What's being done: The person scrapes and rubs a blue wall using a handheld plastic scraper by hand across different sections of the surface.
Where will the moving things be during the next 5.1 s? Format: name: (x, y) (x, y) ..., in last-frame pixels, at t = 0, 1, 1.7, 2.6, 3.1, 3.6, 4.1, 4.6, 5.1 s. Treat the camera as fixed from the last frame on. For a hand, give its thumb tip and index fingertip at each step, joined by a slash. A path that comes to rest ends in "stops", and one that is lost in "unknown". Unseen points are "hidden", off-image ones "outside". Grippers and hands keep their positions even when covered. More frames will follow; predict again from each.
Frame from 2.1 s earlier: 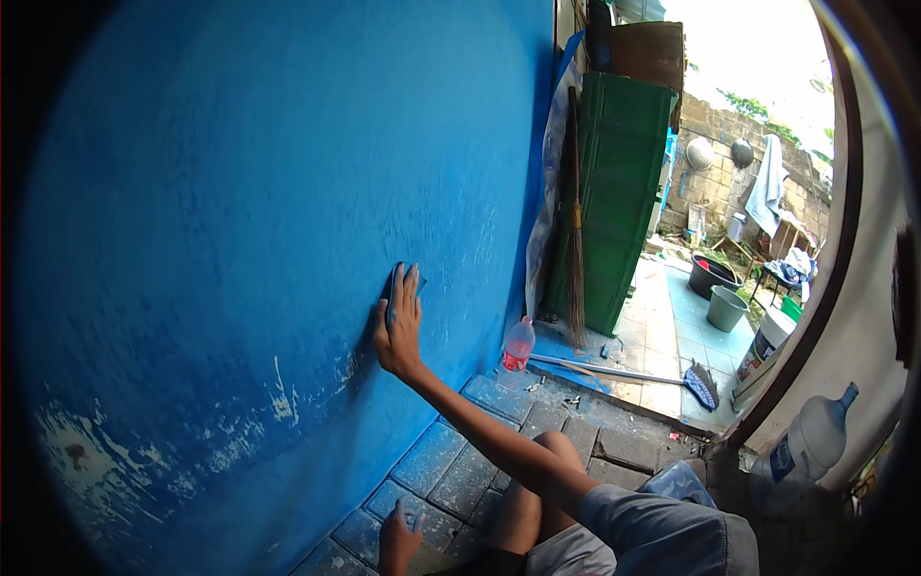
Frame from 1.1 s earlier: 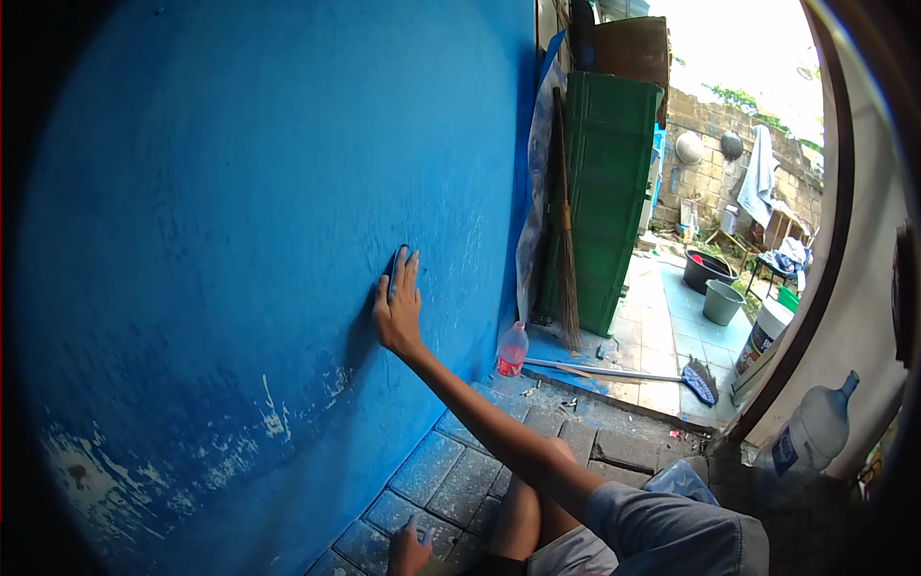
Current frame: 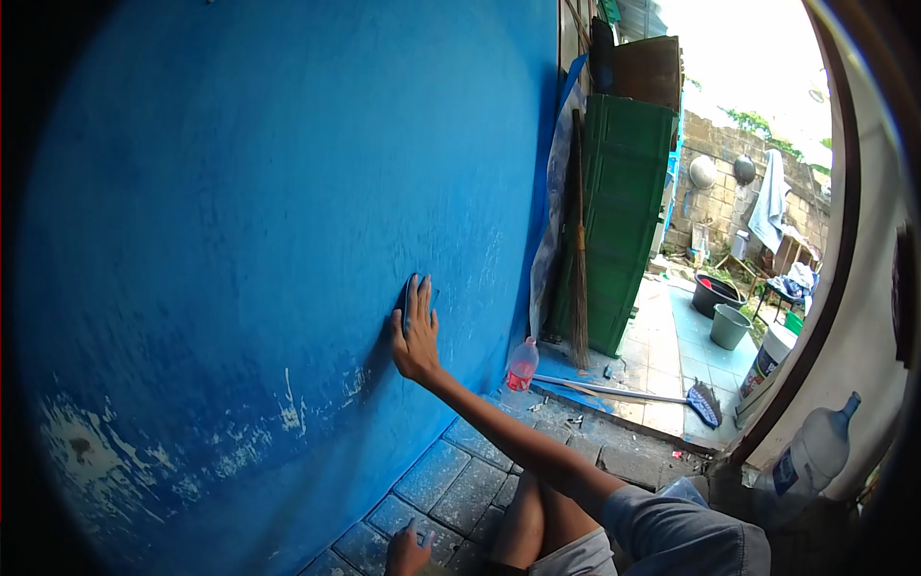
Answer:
flat blue scraper: (416, 295) (422, 277) (413, 298) (412, 297) (425, 283) (407, 302) (410, 300) (408, 306) (413, 257)
right hand: (396, 311)/(417, 277) (404, 287)/(428, 259) (392, 317)/(413, 280) (389, 315)/(411, 280) (407, 290)/(429, 266) (389, 316)/(414, 284) (387, 322)/(409, 283) (387, 324)/(407, 288) (391, 268)/(407, 239)

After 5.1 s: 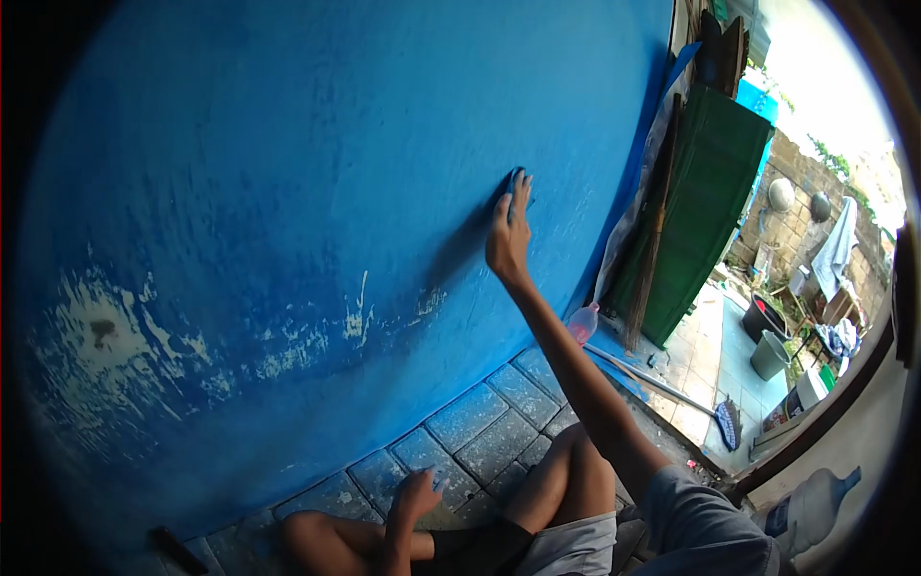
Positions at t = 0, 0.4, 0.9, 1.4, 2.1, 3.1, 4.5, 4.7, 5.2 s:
flat blue scraper: (518, 189) (512, 190) (508, 178) (504, 166) (529, 139) (517, 182) (510, 188) (534, 153) (539, 144)
left hand: (445, 482)/(437, 469) (452, 485)/(445, 473) (457, 490)/(449, 477) (457, 490)/(448, 481) (456, 490)/(450, 481) (455, 484)/(448, 475) (463, 494)/(454, 484) (457, 499)/(443, 489) (457, 497)/(445, 485)

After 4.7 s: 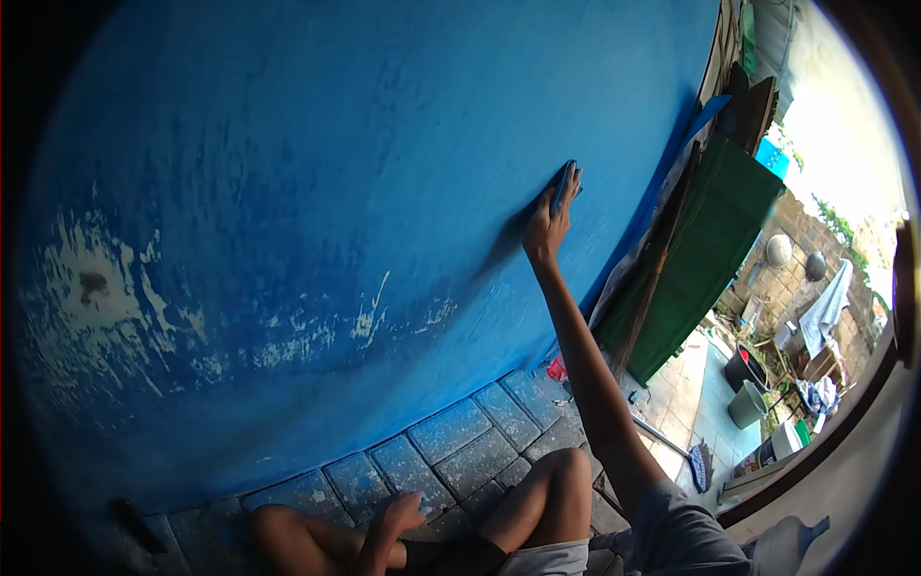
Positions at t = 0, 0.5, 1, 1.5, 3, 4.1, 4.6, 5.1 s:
flat blue scraper: (567, 181) (573, 174) (578, 166) (548, 195) (495, 420) stops
left hand: (433, 511)/(420, 500) (434, 509)/(422, 496) (430, 507)/(423, 490) (438, 499)/(428, 484) (412, 515)/(390, 497) (326, 493)/(320, 484) outside outside

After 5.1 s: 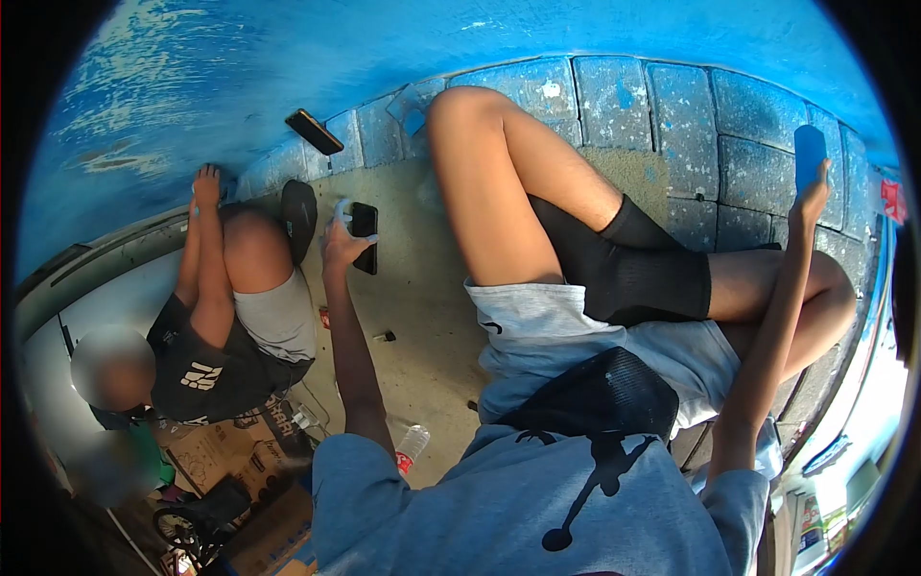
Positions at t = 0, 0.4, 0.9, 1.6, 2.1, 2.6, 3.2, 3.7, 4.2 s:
flat blue scraper: (810, 156) (810, 154) (810, 155) (809, 154) (810, 158) (806, 160) (782, 136) (756, 114) (727, 150)
left hand: (374, 238)/(347, 201) (373, 239)/(342, 203) (378, 241)/(343, 207) (430, 287)/(388, 261) (366, 167)/(353, 154) (725, 179)/(726, 164) (723, 147)/(717, 140) (718, 146)/(714, 132) (721, 139)/(713, 143)

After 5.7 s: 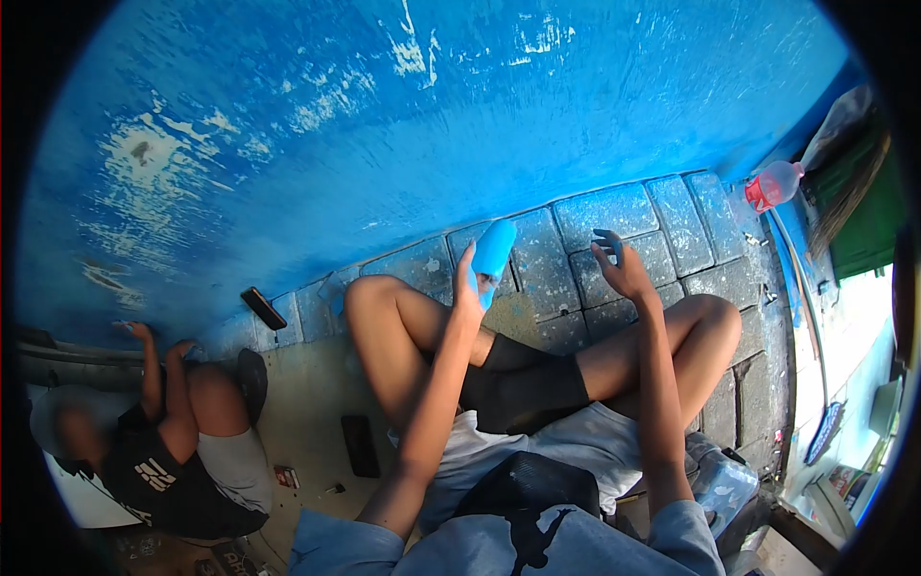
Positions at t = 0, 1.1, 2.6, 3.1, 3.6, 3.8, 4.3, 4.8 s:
flat blue scraper: (494, 255) (476, 192) (496, 201) (496, 199) (496, 182) (500, 189) (502, 205) (529, 195)
left hand: (467, 242)/(480, 248) (477, 185)/(473, 196) (508, 199)/(504, 194) (508, 199)/(505, 198) (508, 184)/(503, 182) (511, 190)/(509, 183) (514, 205)/(511, 202) (544, 197)/(539, 193)
right hand: (594, 247)/(598, 233) (592, 243)/(594, 233) (583, 260)/(593, 263) stops

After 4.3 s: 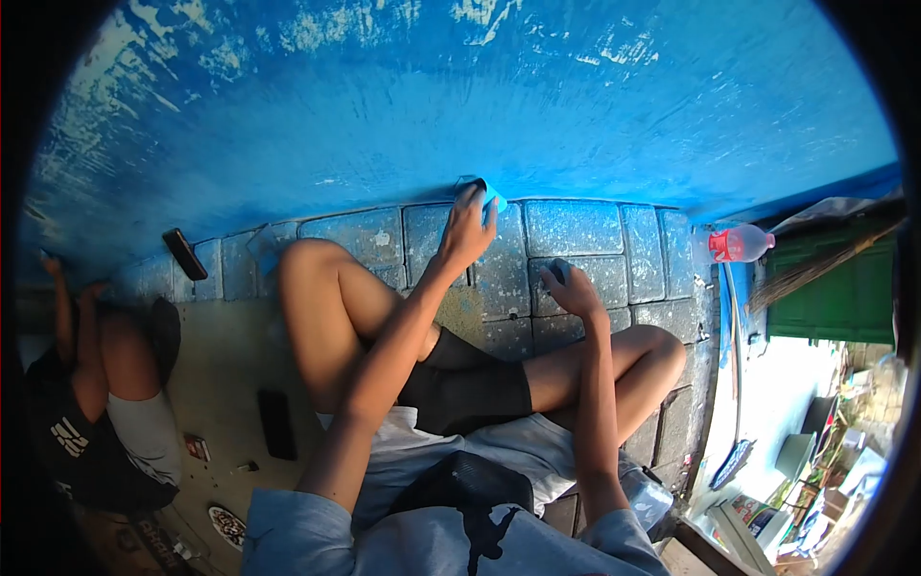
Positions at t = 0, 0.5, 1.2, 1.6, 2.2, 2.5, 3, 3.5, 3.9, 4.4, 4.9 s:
flat blue scraper: (482, 194) (514, 191) (520, 185) (510, 183) (491, 185) (483, 191) (481, 189) (469, 180) (468, 183) (455, 176) (419, 163)
left hand: (496, 197)/(493, 193) (529, 198)/(524, 191) (530, 193)/(525, 189) (514, 193)/(508, 184) (492, 191)/(488, 183) (485, 195)/(478, 191) (483, 192)/(478, 187) (482, 182)/(478, 177) (482, 188)/(477, 184) (462, 175)/(459, 174) (422, 159)/(419, 163)

